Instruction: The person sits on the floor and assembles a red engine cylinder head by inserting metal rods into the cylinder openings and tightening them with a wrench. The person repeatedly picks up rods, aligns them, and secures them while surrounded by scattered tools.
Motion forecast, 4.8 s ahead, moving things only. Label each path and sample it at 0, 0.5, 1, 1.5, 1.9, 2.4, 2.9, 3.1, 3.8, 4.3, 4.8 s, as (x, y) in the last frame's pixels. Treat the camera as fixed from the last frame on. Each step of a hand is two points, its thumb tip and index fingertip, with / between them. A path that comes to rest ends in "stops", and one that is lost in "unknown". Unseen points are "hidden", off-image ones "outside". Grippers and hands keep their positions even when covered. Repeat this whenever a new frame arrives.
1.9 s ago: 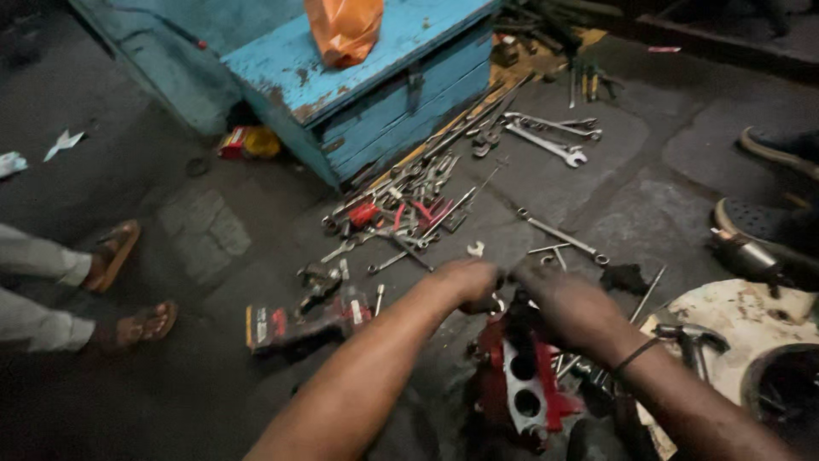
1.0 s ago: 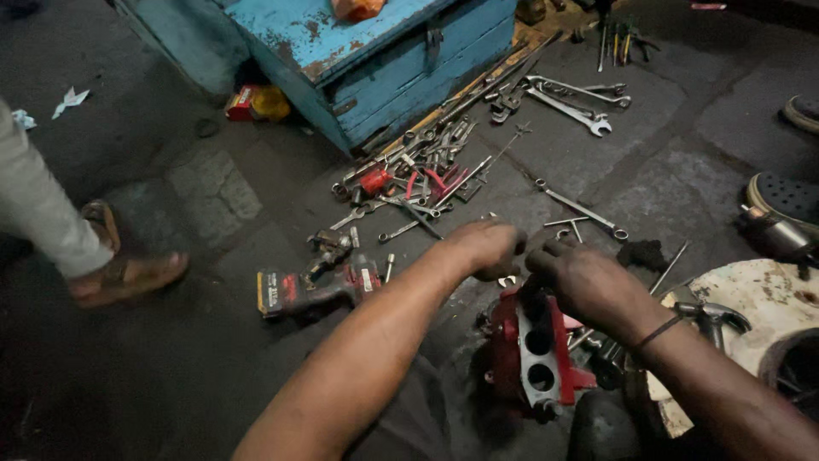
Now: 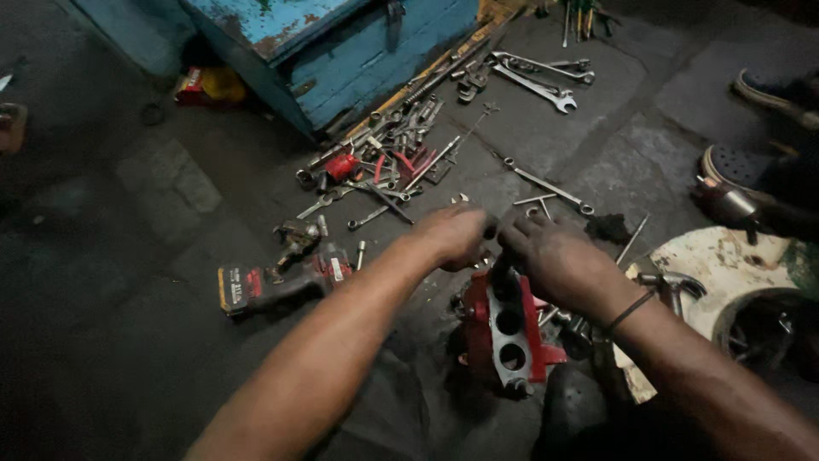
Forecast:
small dark metal ring-shaped part: (493, 228) (526, 218) (526, 221) (525, 222) (532, 221) (530, 221) (512, 223) (513, 223) hidden hidden hidden
left hand: (477, 252)/(485, 233) (503, 259)/(500, 240) (504, 264)/(517, 227) (510, 247)/(499, 246) (507, 270)/(515, 242) (520, 249)/(496, 237) (519, 233)/(510, 207) (522, 247)/(510, 210) (472, 232)/(474, 212) (483, 233)/(477, 220) (484, 234)/(478, 217)
right hand: (521, 266)/(499, 233) (552, 234)/(541, 203) (546, 240)/(543, 214) (543, 249)/(536, 221) (539, 245)/(540, 219) (529, 244)/(532, 223) (517, 236)/(514, 218) (526, 233)/(521, 217) (511, 263)/(499, 243) (510, 261)/(501, 237) (507, 263)/(508, 243)

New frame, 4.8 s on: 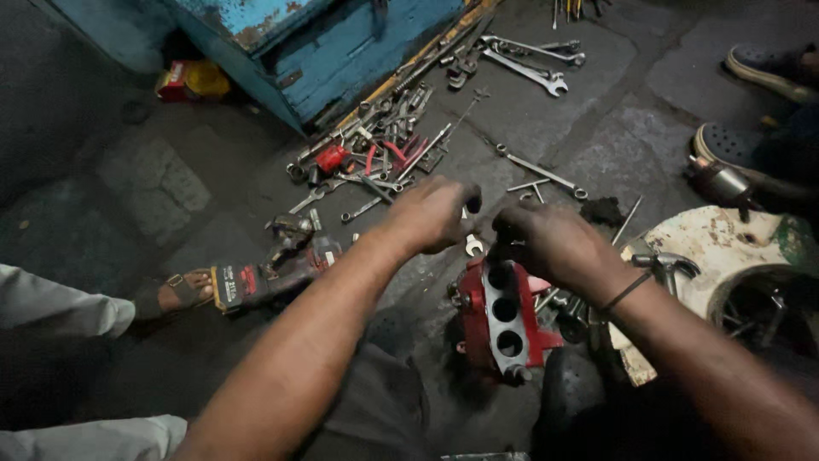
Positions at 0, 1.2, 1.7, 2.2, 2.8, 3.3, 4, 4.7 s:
small dark metal ring-shaped part: hidden hidden (494, 217) (494, 225) (495, 221) (486, 216) (475, 209) (499, 224)
left hand: (478, 222)/(471, 205) (505, 238)/(502, 204) (505, 235)/(486, 236) (500, 231)/(486, 236) (499, 235)/(489, 239) (463, 221)/(454, 207) (483, 229)/(474, 214) (502, 254)/(487, 229)
right hand: (502, 250)/(503, 230) (508, 242)/(509, 207) (508, 246)/(508, 218) (503, 243)/(505, 226) (510, 243)/(511, 230) (500, 237)/(509, 227) (492, 221)/(523, 242) (512, 224)/(512, 219)

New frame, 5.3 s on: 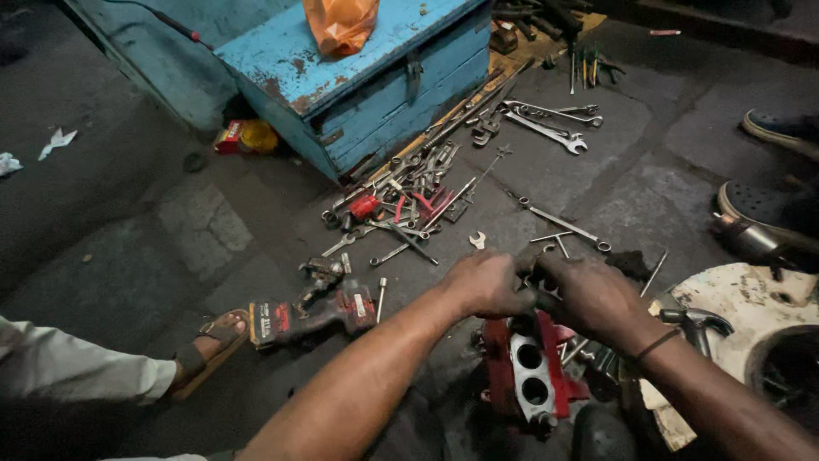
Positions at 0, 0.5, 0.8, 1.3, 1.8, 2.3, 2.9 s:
small dark metal ring-shaped part: (527, 275) (529, 272) (531, 270) (544, 256) (549, 252) (550, 251) (526, 279)
left hand: (529, 305)/(528, 277) (527, 294)/(521, 269) (522, 295)/(534, 269) (523, 293)/(544, 276) (534, 304)/(552, 282) (541, 297)/(547, 266) (527, 293)/(521, 271)
right hand: (536, 299)/(529, 262) (543, 293)/(530, 264) (545, 288)/(542, 268) (546, 285)/(549, 266) (562, 272)/(562, 257) (564, 266)/(565, 251) (575, 218)/(553, 216)

